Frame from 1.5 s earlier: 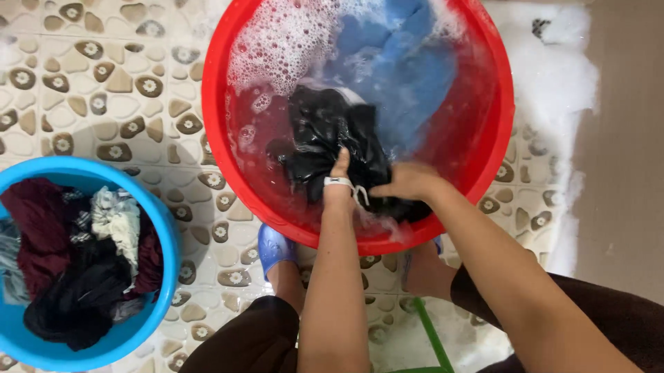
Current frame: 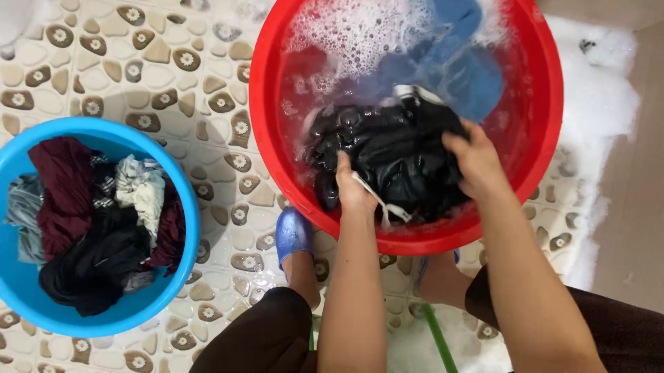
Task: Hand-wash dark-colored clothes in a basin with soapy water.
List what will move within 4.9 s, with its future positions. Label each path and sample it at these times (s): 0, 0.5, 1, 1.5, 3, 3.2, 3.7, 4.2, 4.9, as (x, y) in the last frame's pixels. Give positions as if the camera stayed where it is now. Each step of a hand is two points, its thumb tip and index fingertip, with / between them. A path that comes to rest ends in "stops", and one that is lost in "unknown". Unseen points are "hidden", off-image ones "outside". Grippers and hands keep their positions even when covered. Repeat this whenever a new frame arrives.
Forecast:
black garment with white trim: (389, 157) (378, 173) (382, 180) (361, 158) (399, 170) (400, 178) (420, 171) (411, 163) (425, 164)
left hand: (340, 151)/(362, 138) (339, 145)/(354, 139) (349, 146)/(360, 154) (375, 158)/(386, 156) (319, 161)/(339, 152) (298, 143)/(319, 139) (334, 118)/(350, 115) (337, 124)/(358, 114) (342, 119)/(360, 112)
right hand: (444, 135)/(453, 117) (402, 176)/(406, 146) (390, 153)/(402, 134) (369, 165)/(379, 171) (398, 121)/(411, 98) (351, 127)/(364, 102) (334, 120)/(339, 134) (353, 102)/(360, 109) (347, 106)/(346, 112)

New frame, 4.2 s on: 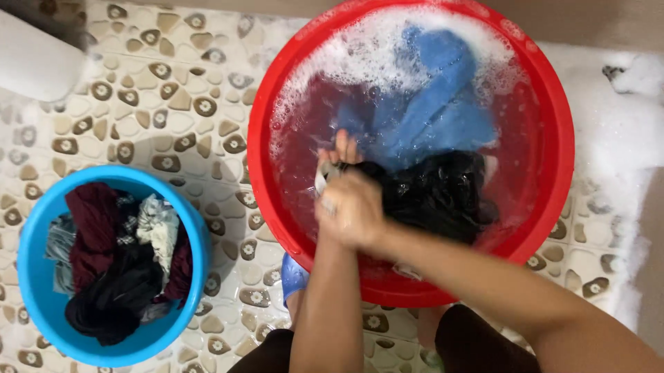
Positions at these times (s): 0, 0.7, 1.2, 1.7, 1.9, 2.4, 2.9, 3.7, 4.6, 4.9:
black garment with white trim: (425, 197) (437, 200) (439, 199) (429, 222) (435, 191) (404, 208) (391, 219) (397, 211) (426, 214) (426, 212)
left hand: (348, 157)/(370, 146) (350, 154)/(370, 146) (307, 133)/(337, 119) (354, 176)/(426, 190) (364, 178)/(396, 168) (350, 200)/(357, 197) (416, 179)/(397, 161) (346, 159)/(342, 157) (354, 165)/(372, 161) (359, 167)/(374, 157)
right hand: (360, 138)/(369, 143) (352, 143)/(351, 149) (341, 152)/(348, 137) (378, 119)/(381, 119) (344, 191)/(355, 184) (397, 128)/(405, 121) (418, 193)/(430, 178) (433, 190)/(432, 185) (341, 199)/(346, 184) (339, 189)/(342, 181)

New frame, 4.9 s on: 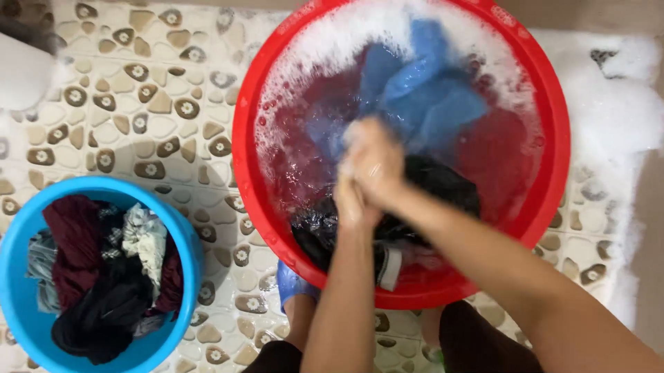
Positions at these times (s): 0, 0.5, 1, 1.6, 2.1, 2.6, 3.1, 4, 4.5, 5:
black garment with white trim: (420, 197) (428, 201) (426, 200) (373, 173) (378, 166) (350, 181) (337, 137) (357, 119) (358, 123) (347, 106)
left hand: (351, 154)/(366, 144) (336, 153)/(356, 145) (336, 155)/(360, 141) (345, 185)/(408, 187) (369, 164)/(380, 158) (347, 155)/(368, 137) (379, 158)/(366, 167) (374, 168)/(356, 150) (326, 171)/(323, 155) (339, 170)/(337, 153)
right hand: (332, 178)/(335, 170) (369, 138)/(369, 131) (350, 145)/(357, 134) (366, 107)/(371, 111) (371, 131)/(384, 125) (356, 106)/(374, 92) (397, 150)/(422, 130) (418, 154)/(440, 119) (423, 166)/(422, 125) (410, 173)/(402, 153)

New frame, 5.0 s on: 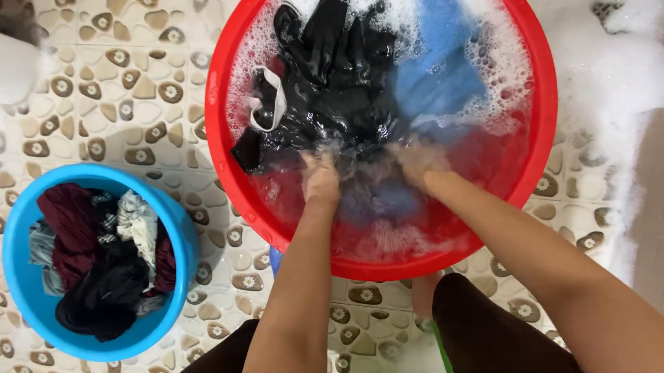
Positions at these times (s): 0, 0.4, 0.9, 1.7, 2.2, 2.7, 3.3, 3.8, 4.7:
black garment with white trim: (332, 98) (351, 134) (365, 132) hidden (335, 168) (333, 182) (324, 185) (331, 181) (339, 170)
left hand: (328, 164)/(325, 147) (336, 188)/(329, 181) (278, 128)/(272, 108) outside/(315, 105) (286, 129)/(319, 112) (349, 168)/(378, 166) (370, 175)/(382, 166) (359, 167)/(378, 178) (331, 188)/(377, 162)
right hand: (400, 164)/(391, 144) (429, 156)/(399, 129) (452, 93)/(434, 12) unknown

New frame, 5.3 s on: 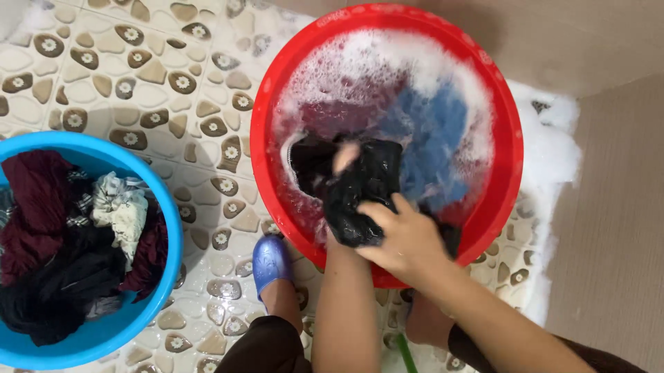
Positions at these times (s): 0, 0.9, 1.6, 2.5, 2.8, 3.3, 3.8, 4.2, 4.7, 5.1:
black garment with white trim: (361, 186) (321, 177) (392, 167) (355, 163) (324, 168) (322, 186) (313, 162) (309, 154) (303, 169) (315, 162)
left hand: (338, 159)/(361, 140) (335, 165)/(351, 169) (418, 175)/(415, 167) (334, 146)/(383, 132) (368, 149)/(370, 141) (337, 156)/(338, 157) (368, 153)/(371, 149) (343, 143)/(347, 144) (338, 155)/(352, 159) (358, 141)/(367, 138)
right hand: (370, 231)/(368, 196) (362, 192)/(360, 173) (415, 129)/(410, 114) (375, 178)/(395, 161) (365, 166)/(378, 158) (370, 151)/(364, 151) (377, 157)/(384, 155) (354, 160)/(357, 155) (362, 149)/(364, 157) (375, 135)/(375, 122)

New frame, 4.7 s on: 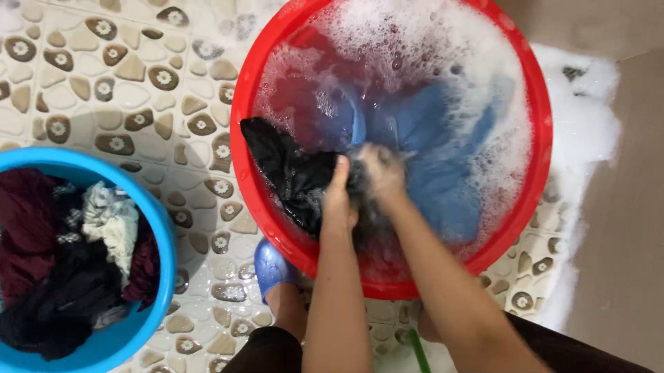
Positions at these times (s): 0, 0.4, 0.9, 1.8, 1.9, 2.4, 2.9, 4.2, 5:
black garment with white trim: (306, 176) (316, 172) (321, 166) (334, 163) (335, 167) (385, 131) (519, 154) (400, 146) (409, 141)
left hand: (342, 161)/(356, 163) (361, 147)/(370, 144) (363, 154)/(358, 152) (334, 188)/(377, 162) (344, 181)/(382, 165) (402, 168)/(385, 174) (503, 177)/(520, 74) (389, 110)/outside (403, 109)/outside
right hand: (366, 153)/(369, 160) (378, 143)/(378, 128) (391, 130)/(391, 144) (366, 182)/(364, 150) (364, 168)/(373, 157) (436, 132)/(409, 92) (583, 134)/(570, 119) unknown

